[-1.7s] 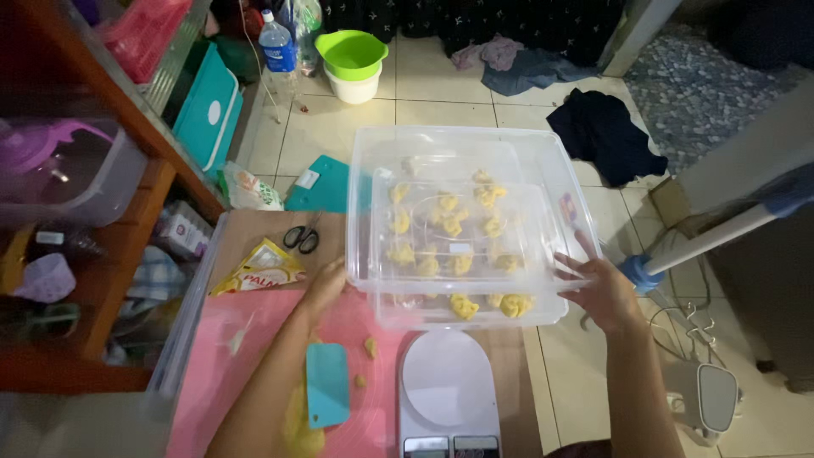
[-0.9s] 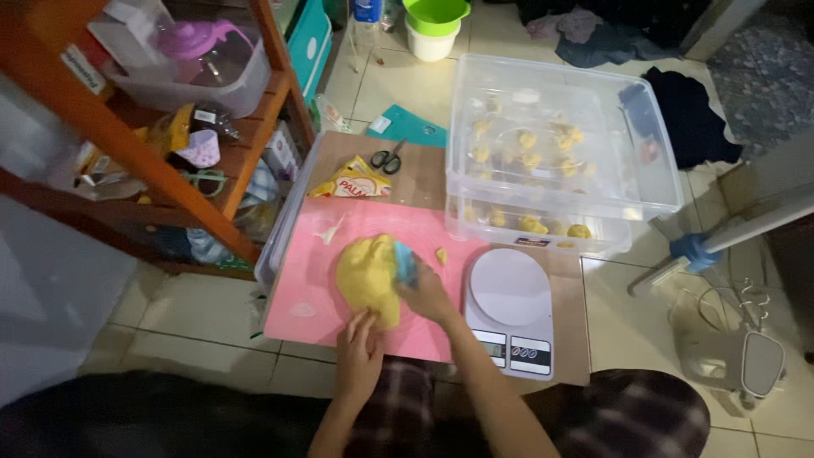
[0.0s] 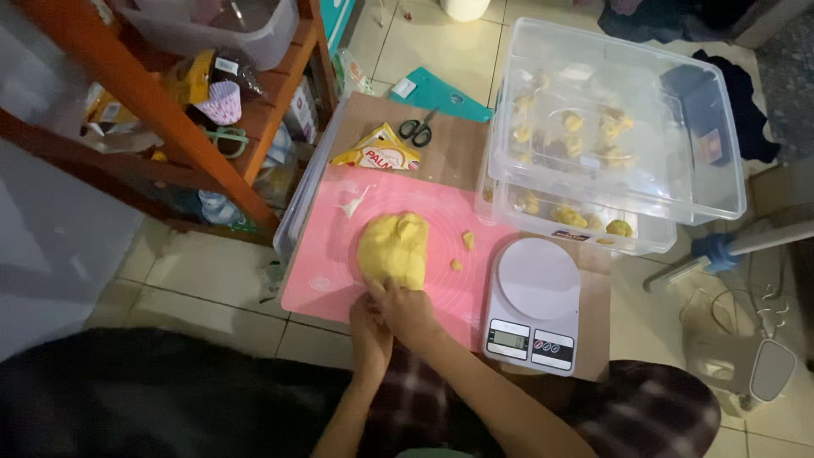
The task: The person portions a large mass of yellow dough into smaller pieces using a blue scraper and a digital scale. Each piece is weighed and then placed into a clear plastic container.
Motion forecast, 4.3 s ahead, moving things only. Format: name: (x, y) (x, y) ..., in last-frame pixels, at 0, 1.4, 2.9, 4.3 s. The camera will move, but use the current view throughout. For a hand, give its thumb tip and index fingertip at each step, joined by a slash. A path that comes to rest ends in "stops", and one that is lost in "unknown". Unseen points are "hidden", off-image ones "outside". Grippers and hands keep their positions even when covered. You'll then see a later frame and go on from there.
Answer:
blue dough scraper: hidden (392, 286) (635, 379) (547, 285)
yellow dough portion: hidden (384, 311) (535, 281) hidden
left hand: (375, 295)/(377, 312) (386, 317)/(382, 308) (403, 277)/(394, 248) (522, 258)/(513, 229)
right hand: (385, 301)/(368, 274) (407, 314)/(409, 302) (641, 381)/(636, 380) (557, 288)/(583, 284)

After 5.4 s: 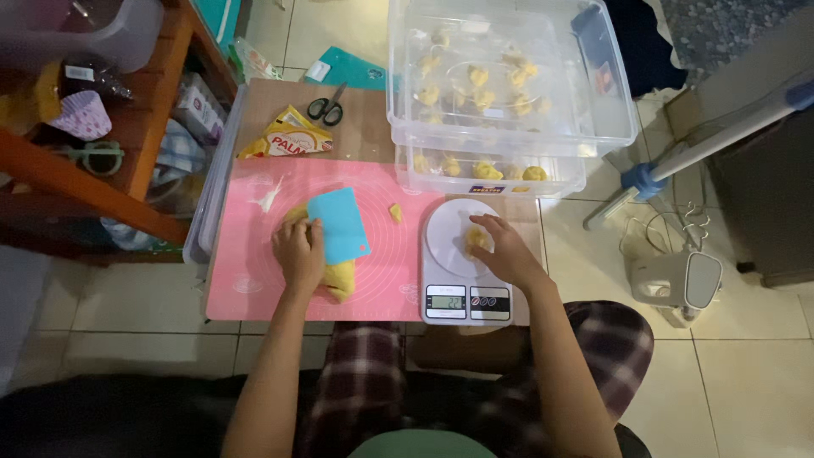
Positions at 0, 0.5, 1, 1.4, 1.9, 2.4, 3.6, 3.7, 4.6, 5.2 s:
blue dough scraper: (338, 225) (327, 230) (373, 255) (404, 253) (380, 240) (378, 258) (381, 255) (383, 256) stops
yellow dough portion: (474, 239) (465, 244) (401, 247) (467, 232) (467, 232) (467, 232) (467, 232) (467, 232) (467, 232) (460, 171)
left hand: (320, 221)/(313, 227) (302, 232)/(309, 243) (350, 256)/(353, 263) (351, 255)/(345, 231) (349, 260)/(345, 235) (374, 287)/(370, 263) (375, 282)/(374, 261) (373, 282)/(374, 260) (375, 282)/(374, 262) (371, 289)/(376, 263)
right hand: (471, 247)/(470, 218) (467, 247)/(469, 235) (396, 235)/(394, 229) (402, 253)/(410, 236) (374, 250)/(376, 239) (382, 232)/(378, 235) (504, 224)/(496, 214) (542, 225)/(531, 217) (544, 254)/(548, 241) (473, 182)/(477, 167)

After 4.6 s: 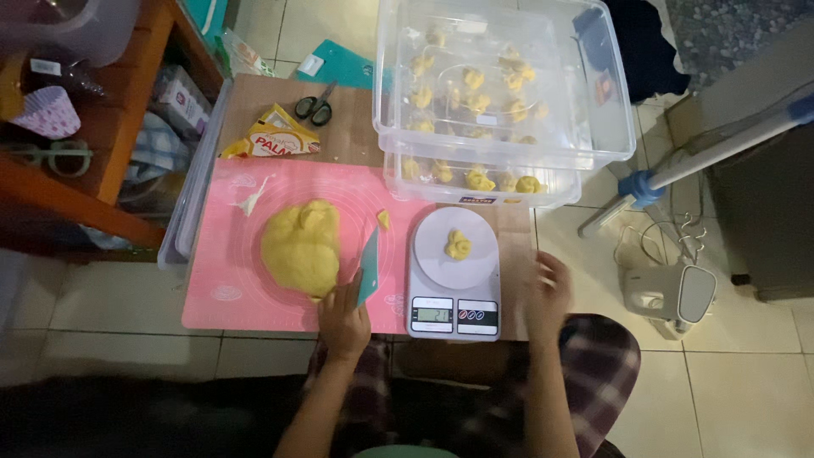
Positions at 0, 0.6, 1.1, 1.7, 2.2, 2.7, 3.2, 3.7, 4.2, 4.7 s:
blue dough scraper: (368, 267) (369, 269) (372, 263) (373, 271) (322, 267) (333, 279) (342, 288) (336, 261) stops
yellow dough portion: (457, 244) (449, 184) (418, 123) (411, 118) stops
yellow dough portion: hidden hidden hidden hidden hidden hidden (320, 298) (332, 261) (441, 243) (446, 239)
left hand: (361, 292)/(360, 271) (358, 298)/(362, 272) (362, 300)/(368, 269) (357, 303)/(368, 272) (333, 309)/(311, 305) (324, 325)/(315, 300) (323, 300)/(316, 296) (336, 268)/(329, 250) (369, 262)/(365, 242) (381, 220)/(386, 202)
right hand: (536, 268)/(540, 255) (462, 197)/(467, 181) (418, 127)/(428, 104) (412, 198)/(400, 195) (355, 266)/(347, 263) (330, 312)/(298, 286) (368, 286)/(359, 266) (339, 277)/(337, 244) (451, 236)/(447, 234) (460, 244)/(464, 228)

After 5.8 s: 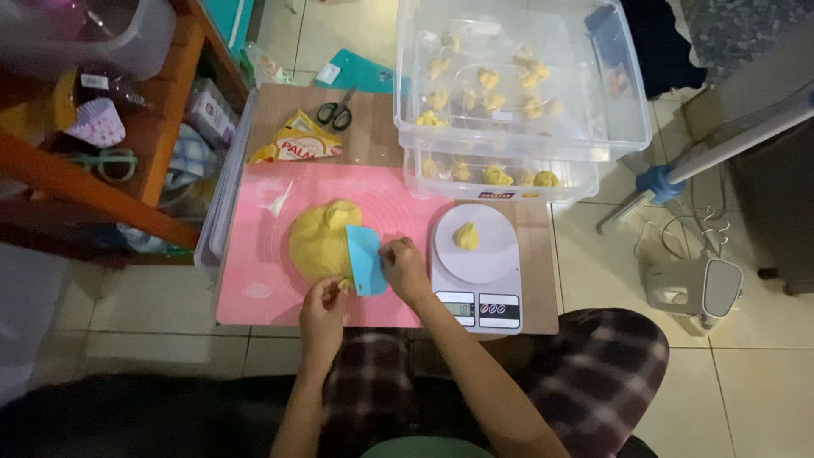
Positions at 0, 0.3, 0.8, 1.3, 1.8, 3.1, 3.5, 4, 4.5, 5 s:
blue dough scraper: (366, 260) (366, 260) (366, 260) (392, 252) (440, 233) (378, 232) (365, 248) (369, 262) (392, 266) (404, 267)
small dough scrap: (343, 285) (345, 281) (345, 281) (377, 298) (402, 267) hidden hidden hidden hidden hidden
left hand: (344, 287)/(339, 278) (346, 285)/(340, 276) (346, 283)/(337, 275) (373, 301)/(368, 288) (399, 264)/(398, 260) (371, 261)/(366, 252) (355, 266)/(347, 243) (363, 273)/(359, 275) (376, 283)/(377, 284) (384, 274)/(386, 271)
right hand: (382, 255)/(380, 253) (457, 226)/(461, 226) (416, 249)/(425, 242) (387, 262)/(385, 253) (461, 249)/(460, 234) (398, 255)/(396, 225) (364, 275)/(369, 247) (393, 252)/(390, 243) (472, 251)/(464, 237) (534, 252)/(524, 241)

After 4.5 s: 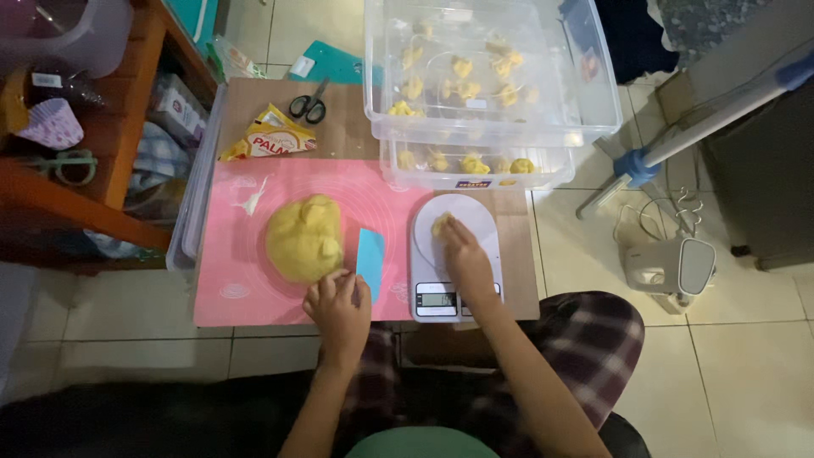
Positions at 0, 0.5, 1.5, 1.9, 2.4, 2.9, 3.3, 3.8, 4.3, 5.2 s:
blue dough scraper: (369, 262) (385, 262) (388, 259) (380, 252) stops
yellow dough portion: (441, 226) (442, 230) (442, 230) (442, 230) (441, 228) (439, 155) (404, 69) (403, 63) (389, 71) (400, 106)
left hand: (357, 280)/(359, 281) (366, 270)/(368, 267) (370, 268)/(373, 277) (365, 268)/(364, 266) (366, 266)/(370, 268) (369, 267)/(368, 268) (373, 266)/(371, 263) (374, 263)/(376, 268) (374, 266)/(372, 263) (371, 266)/(372, 270)
right hand: (453, 243)/(445, 230) (513, 242)/(502, 231) (479, 246)/(469, 237) (465, 228)/(457, 214) (450, 231)/(446, 214) (450, 166)/(446, 149) (407, 57)/(403, 58) (403, 58)/(405, 60) (406, 66)/(427, 79) (399, 94)/(396, 87)

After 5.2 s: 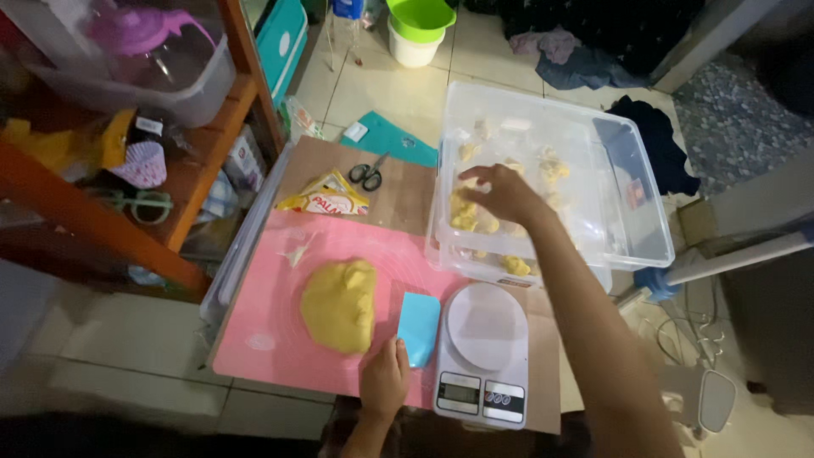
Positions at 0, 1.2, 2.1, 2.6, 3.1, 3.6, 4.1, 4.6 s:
blue dough scraper: (417, 329) (401, 323) (388, 283) (382, 266) (390, 278) (398, 290) (407, 303) hidden
yellow dough portion: (462, 201) (461, 172) stops
yellow dough strip: hidden hidden hidden hidden (383, 271) (383, 271) (391, 303) (394, 285)
left hand: (402, 344)/(400, 348) (392, 356)/(392, 344) (361, 291)/(364, 277) (339, 278)/(344, 272) (362, 287)/(347, 269) (355, 284)/(345, 270) (338, 287)/(347, 266) (338, 286)/(345, 268)
right hand: (463, 191)/(459, 182) (378, 335)/(412, 287) (363, 272)/(372, 248) (386, 256)/(397, 243) (366, 289)/(381, 268) (363, 288)/(375, 265) (409, 290)/(425, 274) (364, 320)/(366, 308)

